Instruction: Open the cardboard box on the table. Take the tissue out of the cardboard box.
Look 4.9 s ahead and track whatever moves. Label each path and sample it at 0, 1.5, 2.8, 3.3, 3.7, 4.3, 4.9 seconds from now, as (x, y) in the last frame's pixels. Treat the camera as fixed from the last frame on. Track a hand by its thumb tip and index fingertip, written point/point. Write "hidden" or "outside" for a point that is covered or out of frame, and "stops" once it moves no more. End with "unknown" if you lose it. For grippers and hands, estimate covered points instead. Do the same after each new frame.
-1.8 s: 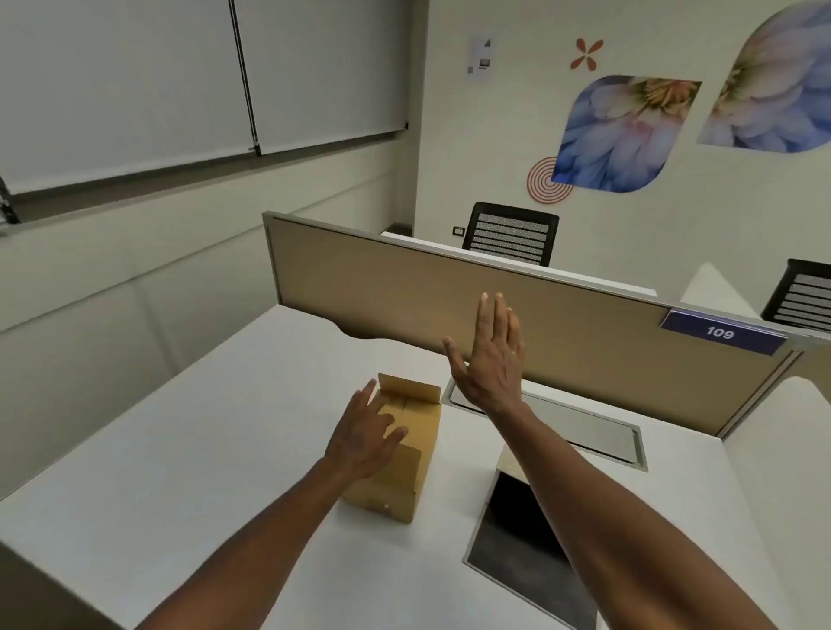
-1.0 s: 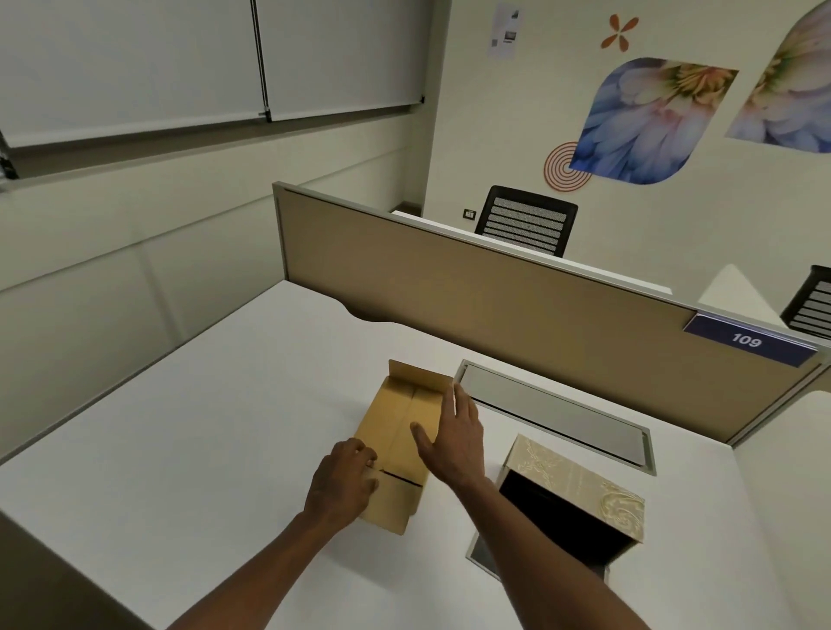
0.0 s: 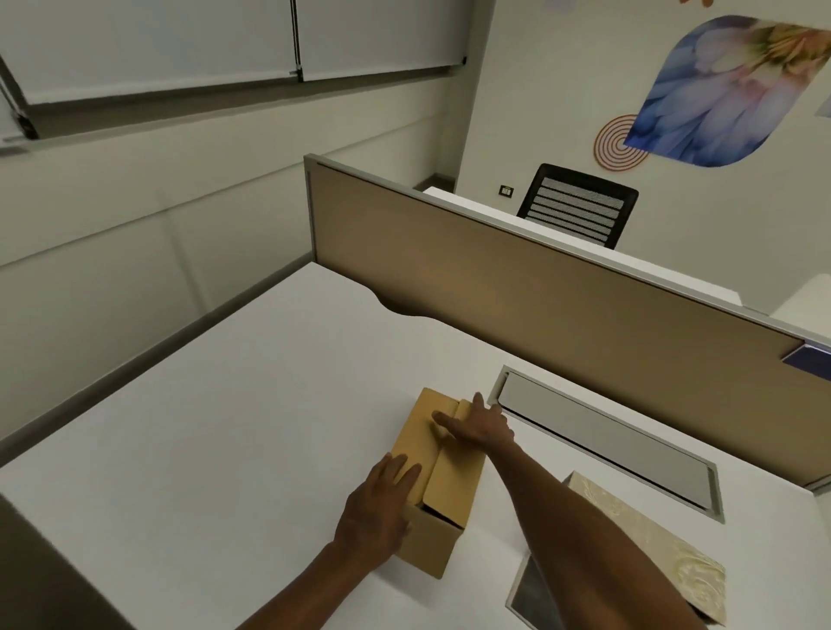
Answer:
brown cardboard box: (434, 478) (440, 468) (451, 476) (448, 479) (443, 475) (449, 480) (441, 483)
stack of white tissues: hidden (421, 451) (424, 448) (423, 449) (420, 447) (423, 452) (433, 427)
left hand: (415, 515)/(418, 458) (365, 444)/(360, 419) (391, 463)/(389, 443) (391, 461)/(389, 445) (388, 462)/(384, 446) (389, 467)/(387, 449) (382, 448)/(378, 428)
right hand: (435, 417)/(477, 397) (507, 466)/(515, 455) (417, 438)/(436, 460) (417, 430)/(435, 451) (416, 422)/(442, 444) (411, 439)/(422, 449) (430, 406)/(436, 415)

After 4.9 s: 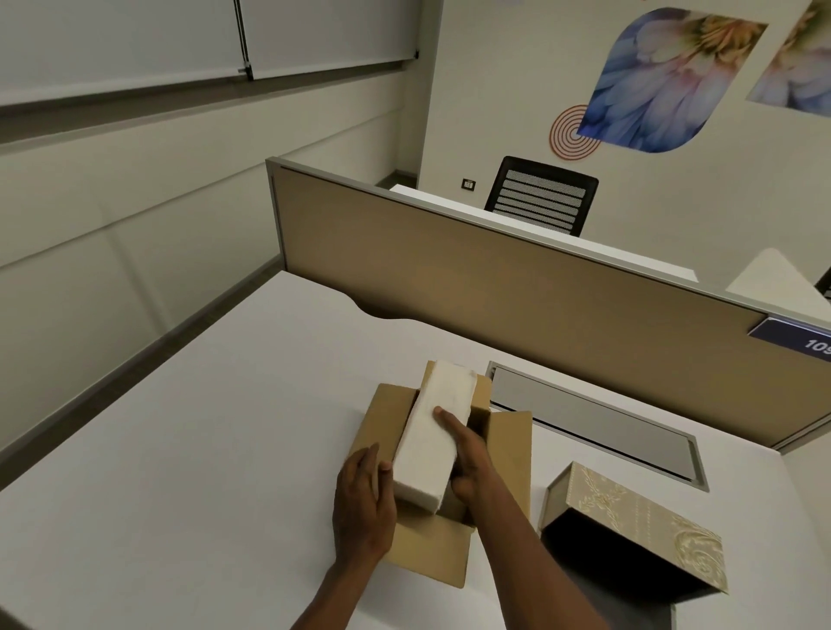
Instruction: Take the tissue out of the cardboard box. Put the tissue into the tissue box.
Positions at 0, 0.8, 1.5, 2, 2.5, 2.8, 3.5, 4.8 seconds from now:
brown cardboard box: (441, 487) (414, 454) stops
stack of white tissues: (434, 435) (543, 461) (675, 580) outside outside (654, 623) (652, 619) (694, 629)
left hand: (385, 463)/(377, 442) (494, 452)/(448, 413) (600, 519)/(545, 452) (659, 592)/(597, 534) (619, 574)/(593, 568) (600, 562)/(561, 540) (580, 547)/(547, 529) (621, 592)/(613, 543)
right hand: (430, 414)/(435, 421) (554, 426)/(543, 422) (759, 566)/(712, 540) outside outside (720, 617)/(666, 628) (689, 608)/(689, 627) (678, 615)/(693, 599)

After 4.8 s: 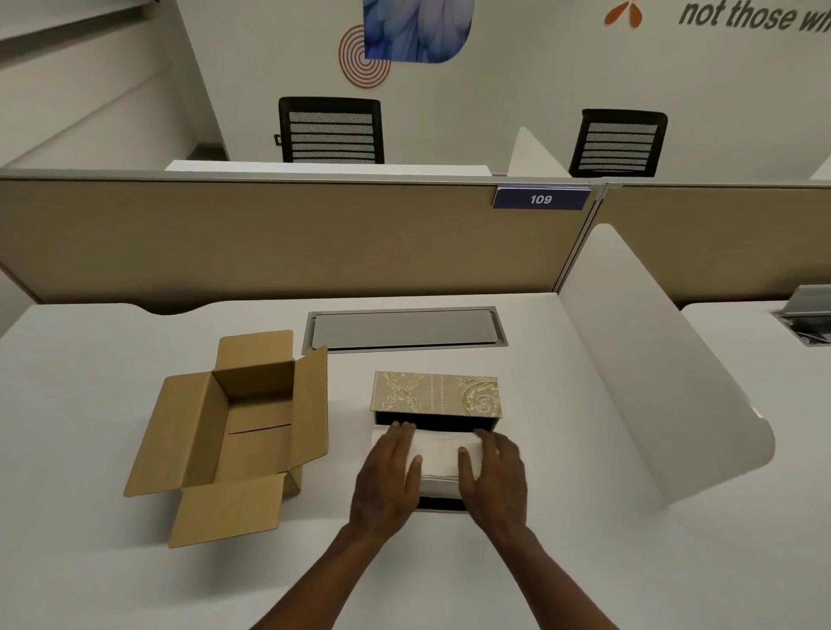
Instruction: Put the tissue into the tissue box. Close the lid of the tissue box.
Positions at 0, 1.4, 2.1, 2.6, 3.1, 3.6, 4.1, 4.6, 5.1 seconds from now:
beige patterned tissue box: (436, 412) (432, 415) (433, 444) (433, 447) (433, 455) (433, 458) (431, 459) (432, 463) (433, 467)
left hand: (419, 458)/(409, 424) (411, 488)/(369, 446) (420, 477)/(378, 453) (419, 477)/(378, 456) (409, 496)/(375, 474) (411, 500)/(375, 481) (410, 499)/(379, 483) (414, 511)/(384, 490) (384, 477)/(388, 481)
right hand: (466, 452)/(479, 434) (433, 412)/(453, 373) (428, 460)/(436, 408) (406, 454)/(427, 426) (409, 480)/(405, 419) (407, 499)/(425, 449) (427, 480)/(464, 432) (460, 471)/(500, 445) (458, 481)/(501, 451)

